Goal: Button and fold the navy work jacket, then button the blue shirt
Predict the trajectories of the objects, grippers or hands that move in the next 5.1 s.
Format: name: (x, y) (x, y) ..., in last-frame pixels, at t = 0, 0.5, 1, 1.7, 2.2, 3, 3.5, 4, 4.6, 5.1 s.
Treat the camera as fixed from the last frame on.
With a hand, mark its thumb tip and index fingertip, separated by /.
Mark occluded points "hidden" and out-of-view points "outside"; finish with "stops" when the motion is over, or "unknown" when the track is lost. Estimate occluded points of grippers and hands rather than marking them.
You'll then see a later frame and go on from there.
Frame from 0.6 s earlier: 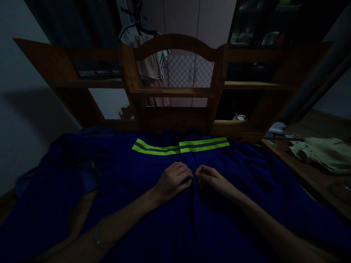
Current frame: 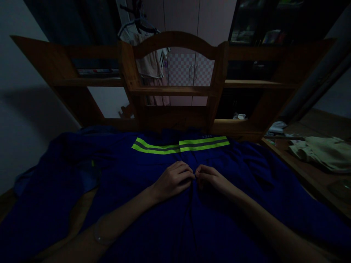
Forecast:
navy work jacket with reflective stripes: (190, 200) (187, 202) (185, 201) (185, 168) (184, 178) (182, 185) (184, 178) (186, 175) (184, 178) (184, 178)
left hand: (191, 181)/(196, 179) (185, 168)/(185, 169) (141, 147)/(131, 133) (130, 109)/(124, 103) (163, 149)/(163, 142) (181, 197)/(184, 192) (186, 194)/(185, 191) (185, 189)/(188, 189) (189, 190)/(186, 182) (189, 191)/(185, 183)
right hand: (196, 174)/(197, 176) (207, 164)/(206, 166) (256, 157)/(257, 151) (278, 119)/(279, 114) (241, 151)/(242, 137) (197, 204)/(187, 199) (193, 193)/(191, 193) (191, 190)/(192, 190) (190, 191)/(192, 190) (190, 193)/(190, 191)

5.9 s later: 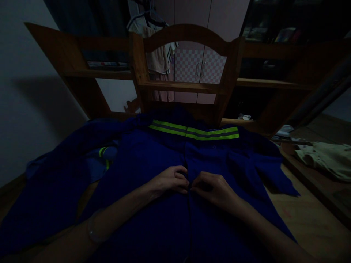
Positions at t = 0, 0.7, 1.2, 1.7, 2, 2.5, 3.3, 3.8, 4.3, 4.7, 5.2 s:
navy work jacket with reflective stripes: (189, 175) (189, 175) (190, 177) (192, 179) (193, 179) (196, 177) (192, 172) stops
left hand: (191, 185)/(190, 175) (191, 190)/(191, 180) (191, 189)/(192, 187) (192, 188)/(196, 184) (197, 188)/(197, 184) (193, 181)/(192, 180) (192, 176)/(197, 175) (194, 174)/(197, 175) (195, 176)/(195, 174) stops
right hand: (195, 189)/(194, 189) (197, 189)/(195, 190) (200, 185)/(202, 191) (200, 188)/(198, 190) (202, 188)/(202, 192) (211, 180)/(202, 175) (203, 175)/(199, 174) (200, 176)/(200, 176) (199, 179)/(199, 178) (199, 179)/(198, 176) (200, 175)/(201, 177)

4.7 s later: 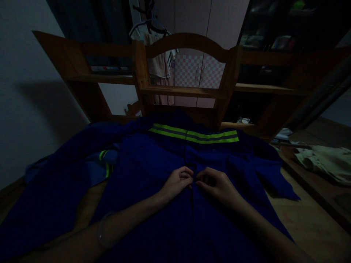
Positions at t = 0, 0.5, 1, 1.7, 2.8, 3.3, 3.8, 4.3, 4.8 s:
navy work jacket with reflective stripes: (192, 176) (193, 176) (194, 177) (194, 177) (193, 177) (196, 177) (193, 186) (191, 182) (189, 188)
left hand: (194, 180)/(194, 175) (195, 181)/(195, 176) (196, 182)/(198, 177) (198, 185)/(201, 178) (201, 184)/(199, 180) (196, 179)/(197, 179) (135, 154)/(123, 148) (132, 134)/(130, 133) (179, 209)/(170, 192)
right hand: (199, 183)/(198, 180) (200, 178)/(201, 181) (201, 179)/(202, 183) (202, 179)/(204, 183) (200, 178)/(205, 186) (209, 170)/(212, 178) (249, 174)/(257, 181) (256, 152)/(257, 153) (211, 225)/(206, 216)

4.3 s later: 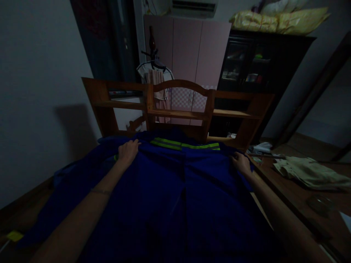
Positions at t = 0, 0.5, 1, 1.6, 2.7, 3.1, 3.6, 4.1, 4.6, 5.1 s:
left hand: (141, 145)/(138, 145) (176, 194)/(169, 185) (171, 210)/(169, 199) (196, 229)/(198, 224) (191, 218)/(197, 209) (190, 215)/(194, 212) (191, 211)/(192, 212) (195, 209)/(197, 210) (192, 206)/(195, 208) (194, 205)/(193, 203)
right hand: (231, 157)/(232, 159) (197, 202)/(193, 197) (195, 216)/(193, 210) (217, 204)/(214, 201) (204, 216)/(200, 216) (205, 220)/(202, 218) (204, 220)/(197, 215) (206, 215)/(200, 211) (198, 210)/(199, 211) (196, 211)/(197, 211)

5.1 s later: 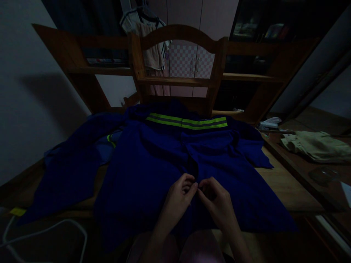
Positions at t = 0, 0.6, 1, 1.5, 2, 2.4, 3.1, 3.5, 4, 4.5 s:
left hand: (197, 184)/(196, 181) (196, 185)/(195, 180) (196, 185)/(196, 179) (196, 183)/(196, 178) (200, 189)/(196, 178) (199, 188)/(195, 178) (199, 188)/(195, 181) (198, 188)/(197, 188) stops
right hand: (200, 189)/(201, 189) (200, 189)/(200, 188) (200, 190)/(201, 187) (201, 190)/(202, 185) (205, 186)/(203, 185) (203, 185)/(202, 187) (202, 183)/(202, 185) stops

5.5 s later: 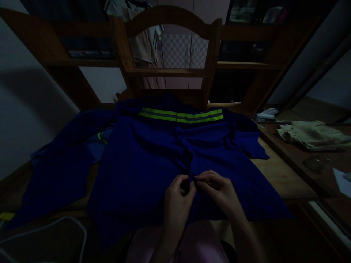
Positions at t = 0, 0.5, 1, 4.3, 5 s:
left hand: (193, 182)/(192, 180) (191, 183)/(193, 179) (194, 185)/(195, 185) (202, 243)/(194, 221) (201, 217)/(198, 200)
right hand: (200, 182)/(197, 179) (200, 179)/(198, 177) (200, 179)/(197, 178) (223, 220)/(219, 208) (213, 208)/(207, 210)

